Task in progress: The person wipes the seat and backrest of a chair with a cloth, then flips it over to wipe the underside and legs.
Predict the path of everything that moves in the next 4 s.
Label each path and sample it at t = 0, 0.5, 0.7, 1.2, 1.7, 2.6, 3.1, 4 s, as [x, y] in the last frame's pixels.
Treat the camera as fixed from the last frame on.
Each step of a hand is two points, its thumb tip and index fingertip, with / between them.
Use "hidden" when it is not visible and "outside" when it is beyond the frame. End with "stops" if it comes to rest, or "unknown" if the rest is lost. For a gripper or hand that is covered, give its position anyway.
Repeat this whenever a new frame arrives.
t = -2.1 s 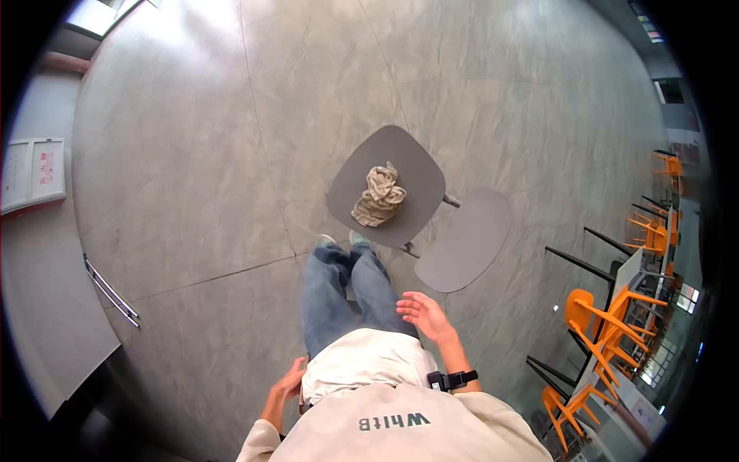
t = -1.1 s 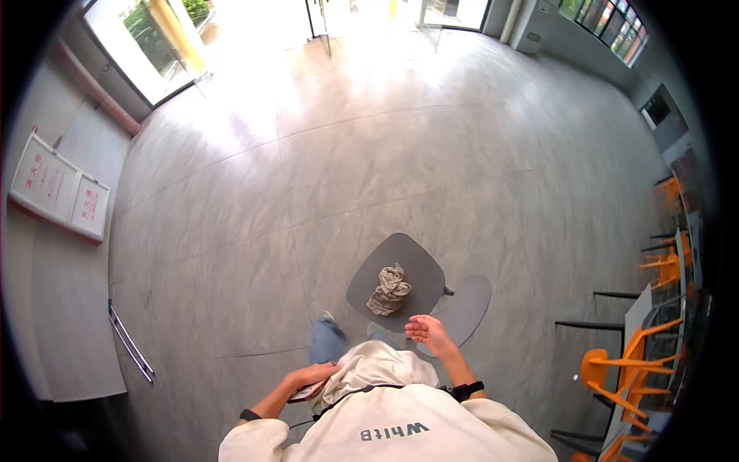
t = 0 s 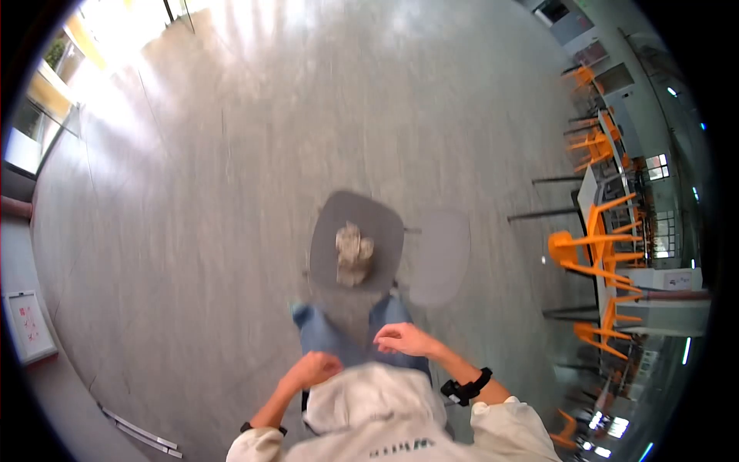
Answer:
beige cloth: [353, 254] [353, 254] [353, 252] [329, 239] [341, 225] [308, 260] [314, 233] [319, 216]
left hand: [338, 369]/[339, 367] [364, 267]/[366, 241] [363, 264]/[365, 244] [338, 240]/[339, 224] [348, 230]/[351, 221] [318, 259]/[315, 245] [325, 227]/[321, 216] [327, 215]/[330, 202]
right hand: [378, 339]/[375, 343] [385, 265]/[391, 259] [397, 251]/[402, 251] [403, 248]/[397, 255] stops

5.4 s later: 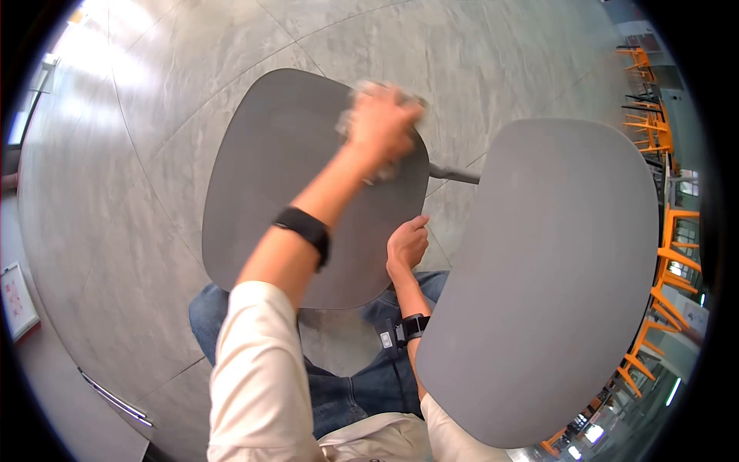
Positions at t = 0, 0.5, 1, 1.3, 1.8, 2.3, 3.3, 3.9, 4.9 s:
beige cloth: [381, 127] [270, 103] [416, 157] [416, 154] [399, 214] [375, 226] [232, 244] [276, 271] [212, 194]
left hand: [396, 132]/[411, 113] [293, 92]/[296, 67] [429, 182]/[454, 153] [437, 182]/[446, 152] [406, 246]/[414, 225] [381, 271]/[396, 251] [239, 289]/[247, 270] [260, 311]/[273, 301] [225, 187]/[222, 164]
right hand: [426, 215]/[406, 232] [428, 214]/[399, 232] [425, 214]/[403, 226] [429, 217]/[412, 217] [437, 242]/[420, 230] [455, 230]/[444, 221] [413, 200]/[416, 210] [421, 205]/[413, 208] [419, 206]/[410, 210]

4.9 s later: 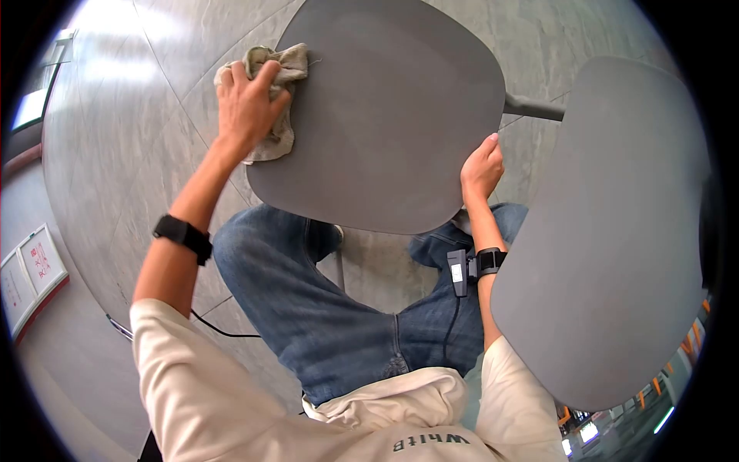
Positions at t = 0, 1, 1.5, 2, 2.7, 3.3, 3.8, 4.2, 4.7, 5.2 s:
beige cloth: [264, 99] [401, 195] [233, 114] [363, 141] [422, 82] [339, 29] [444, 76] [351, 17] [462, 85] [449, 84]
left hand: [280, 92]/[279, 66] [406, 244]/[422, 227] [240, 120]/[241, 94] [356, 84]/[340, 47] [432, 82]/[430, 48] [368, 66]/[363, 12] [442, 82]/[457, 51] [356, 12]/outside [453, 80]/[477, 68] [449, 93]/[468, 70]

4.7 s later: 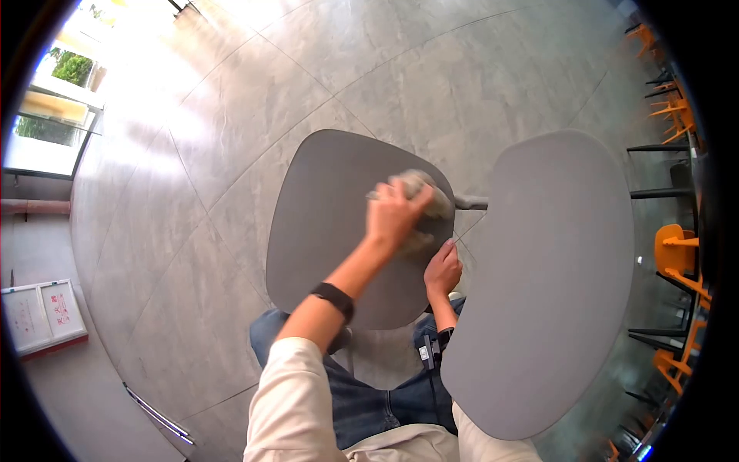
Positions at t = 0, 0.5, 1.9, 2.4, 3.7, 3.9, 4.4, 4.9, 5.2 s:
beige cloth: [413, 204] [405, 206] [290, 303] [367, 312] [429, 266] [438, 227] [299, 186] [375, 326] [451, 335]
left hand: [407, 202]/[424, 187] [406, 213]/[416, 191] [294, 307]/[282, 282] [366, 326]/[379, 304] [437, 270]/[446, 263] [448, 222]/[456, 213] [299, 177]/[292, 159] [381, 317]/[374, 296] [459, 332]/[453, 304]
right hand: [450, 240]/[443, 248] [453, 240]/[449, 244] [454, 238]/[445, 249] [439, 254]/[448, 255] [597, 215]/[619, 170] [597, 214]/[618, 170] [619, 201]/[615, 169] [613, 184]/[611, 156] [612, 187]/[611, 158]

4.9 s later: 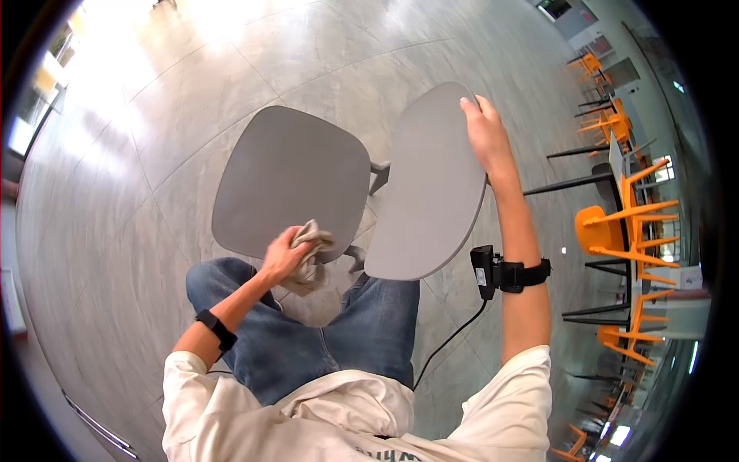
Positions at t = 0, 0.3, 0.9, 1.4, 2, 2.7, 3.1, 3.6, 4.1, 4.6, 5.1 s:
beige cloth: [305, 256] [370, 241] [444, 228] [387, 224] [371, 233] [359, 247] [435, 227] [393, 230] [354, 236] [362, 243] [359, 234]
left hand: [310, 244]/[304, 231] [376, 232]/[369, 218] [446, 237]/[441, 198] [402, 230]/[395, 202] [376, 249]/[375, 221] [370, 241]/[366, 226] [437, 238]/[455, 209] [400, 239]/[409, 217] [360, 249]/[378, 231] [359, 262]/[382, 250] [364, 242]/[376, 233]
right hand: [466, 100]/[476, 98] [464, 100]/[474, 98] [464, 102]/[472, 106] [464, 99]/[473, 106] [465, 100]/[471, 110] [463, 103]/[475, 108] [462, 100]/[476, 105] [463, 103]/[476, 105] [462, 104]/[477, 106] [471, 95]/[472, 122] [472, 95]/[476, 121]

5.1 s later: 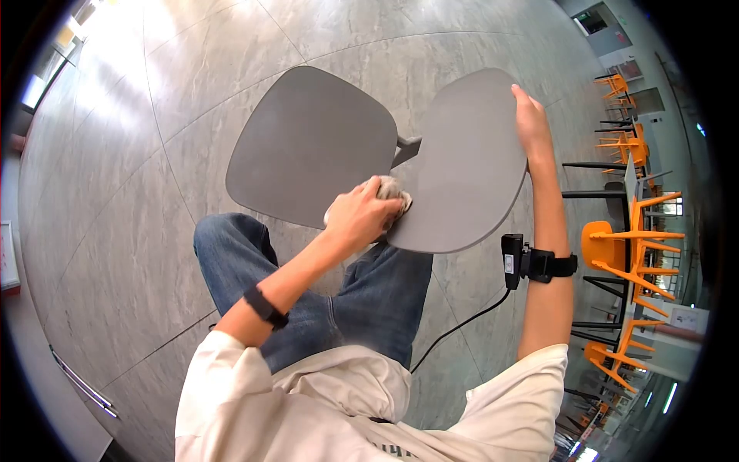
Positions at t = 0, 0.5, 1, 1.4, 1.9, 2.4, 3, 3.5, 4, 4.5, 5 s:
beige cloth: [385, 203] [381, 181] [400, 127] [393, 170] [410, 105] [417, 98] [435, 92] [479, 73] [503, 90] [505, 103] [501, 116]
left hand: [389, 212]/[402, 205] [396, 185]/[407, 179] [410, 131]/[418, 128] [391, 191]/[411, 179] [417, 107]/[422, 106] [430, 97]/[432, 95] [444, 90]/[446, 83] [486, 77]/[492, 68] [509, 107]/[516, 103] [507, 121]/[520, 112] [503, 128]/[516, 120]
right hand: [516, 87]/[515, 112] [512, 86]/[519, 113] [503, 78]/[503, 105] [505, 78]/[500, 101] [505, 77]/[496, 96] [516, 81]/[502, 93] [534, 87]/[507, 95] [542, 88]/[499, 93] [548, 97]/[497, 90] [550, 126]/[511, 96] [519, 147]/[494, 120]

